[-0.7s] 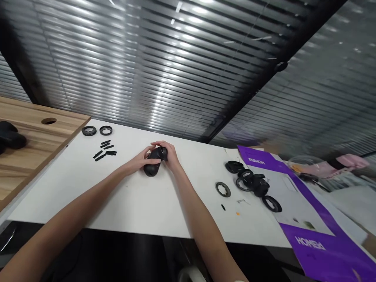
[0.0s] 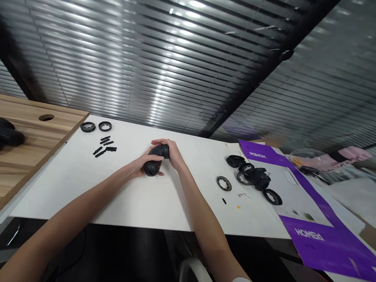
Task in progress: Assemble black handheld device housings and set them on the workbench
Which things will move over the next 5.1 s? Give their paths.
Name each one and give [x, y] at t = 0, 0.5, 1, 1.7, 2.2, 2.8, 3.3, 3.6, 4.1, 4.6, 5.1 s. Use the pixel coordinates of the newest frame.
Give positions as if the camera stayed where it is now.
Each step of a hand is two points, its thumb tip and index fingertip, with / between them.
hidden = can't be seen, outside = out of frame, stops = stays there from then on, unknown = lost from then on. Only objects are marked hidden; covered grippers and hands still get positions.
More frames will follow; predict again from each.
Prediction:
left hand: [164, 158]/[161, 145] [162, 164]/[160, 150] [163, 166]/[162, 151] [161, 163]/[161, 146] [160, 159]/[161, 148] [162, 164]/[163, 146] [162, 166]/[162, 147] [159, 167]/[161, 147] [157, 165]/[161, 146] [156, 155]/[160, 144] [161, 160]/[154, 141]
right hand: [162, 140]/[153, 143] [162, 144]/[153, 149] [161, 142]/[154, 151] [158, 138]/[153, 146] [161, 142]/[158, 132] [159, 140]/[153, 143] [158, 140]/[159, 149] [162, 142]/[160, 149] [161, 144]/[156, 151] unknown

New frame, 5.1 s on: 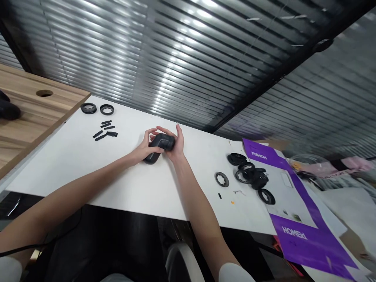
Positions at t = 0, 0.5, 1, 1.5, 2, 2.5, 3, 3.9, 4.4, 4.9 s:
black handheld device housing: [159, 146] [159, 149] [157, 148] [149, 146] [152, 147] [148, 136] stops
left hand: [163, 150]/[157, 130] [162, 156]/[161, 127] [163, 150]/[163, 130] [153, 134]/[158, 142] [156, 135]/[157, 143] [154, 129]/[152, 121] [152, 127]/[151, 119] [151, 125]/[149, 130] [152, 126]/[152, 128] [152, 127]/[151, 132]
right hand: [176, 121]/[158, 129] [168, 129]/[159, 136] [169, 129]/[161, 134] [158, 132]/[153, 131] [160, 133]/[156, 136] [159, 127]/[156, 131] [155, 130]/[158, 124] [158, 128]/[157, 124] [160, 127]/[157, 126] [161, 126]/[158, 129]

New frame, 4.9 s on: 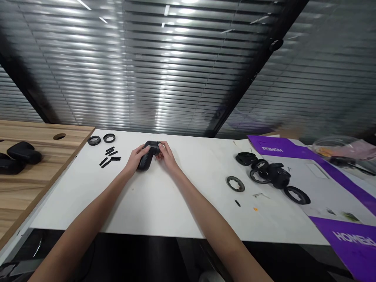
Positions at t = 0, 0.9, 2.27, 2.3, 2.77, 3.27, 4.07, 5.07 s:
black handheld device housing: [147, 154] [149, 154] [147, 154] [147, 154] [147, 154] [148, 155] [152, 154] [166, 170]
left hand: [150, 146]/[151, 150] [152, 148]/[154, 147] [150, 147]/[152, 148] [150, 147]/[152, 148] [149, 146]/[151, 149] [152, 149]/[153, 147] [158, 162]/[151, 146] [157, 172]/[171, 171]
right hand: [158, 143]/[157, 146] [159, 142]/[158, 146] [158, 145]/[154, 144] [158, 145]/[154, 144] [158, 145]/[154, 143] [160, 142]/[155, 146] [163, 139]/[155, 147] [178, 137]/[167, 152]

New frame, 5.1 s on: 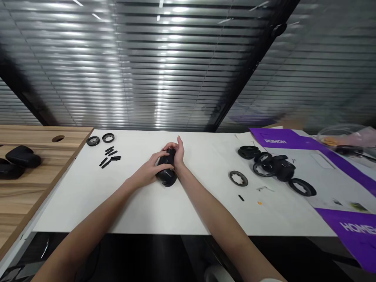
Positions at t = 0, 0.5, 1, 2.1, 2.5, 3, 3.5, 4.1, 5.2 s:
black handheld device housing: [167, 168] [157, 157] [155, 151] [154, 151] [143, 144] [144, 145] stops
black plastic housing cover: hidden [177, 155] [173, 153] [168, 148] [165, 146] [159, 148] [158, 149] [154, 150] [152, 151]
left hand: [158, 170]/[173, 169] [161, 162]/[159, 150] [162, 158]/[156, 149] [159, 156]/[156, 150] [150, 150]/[138, 131] [150, 151]/[142, 138] [153, 157]/[140, 137] [142, 138]/[143, 141] [147, 143]/[142, 142]
right hand: [177, 133]/[167, 150] [190, 138]/[183, 150] [190, 135]/[180, 150] [177, 131]/[167, 146] [170, 132]/[162, 142] [158, 140]/[157, 143] [151, 149]/[149, 144] [152, 146]/[149, 145] [155, 147]/[149, 138]

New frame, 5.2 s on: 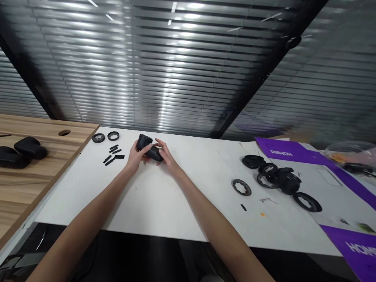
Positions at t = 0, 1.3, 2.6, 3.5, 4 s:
black handheld device housing: [148, 147] [154, 156] [146, 147] [141, 143] hidden
left hand: [152, 144]/[146, 143] [159, 155]/[154, 138] [136, 133]/[146, 138] [130, 133]/[139, 137] unknown
right hand: [159, 149]/[153, 139] [162, 142]/[157, 147] [149, 155]/[148, 153] [157, 147]/[157, 144] [154, 149]/[156, 146]

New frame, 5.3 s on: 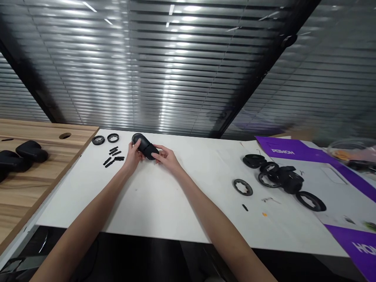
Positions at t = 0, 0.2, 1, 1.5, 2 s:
black handheld device housing: [144, 146] [144, 146] [146, 146] [151, 150] [152, 149]
black plastic housing cover: [152, 152] [152, 152] [153, 153] [157, 157] [158, 155]
left hand: [142, 138]/[137, 143] [143, 139]/[137, 142] [142, 138]/[140, 143] [150, 143]/[145, 146] [151, 145]/[146, 145]

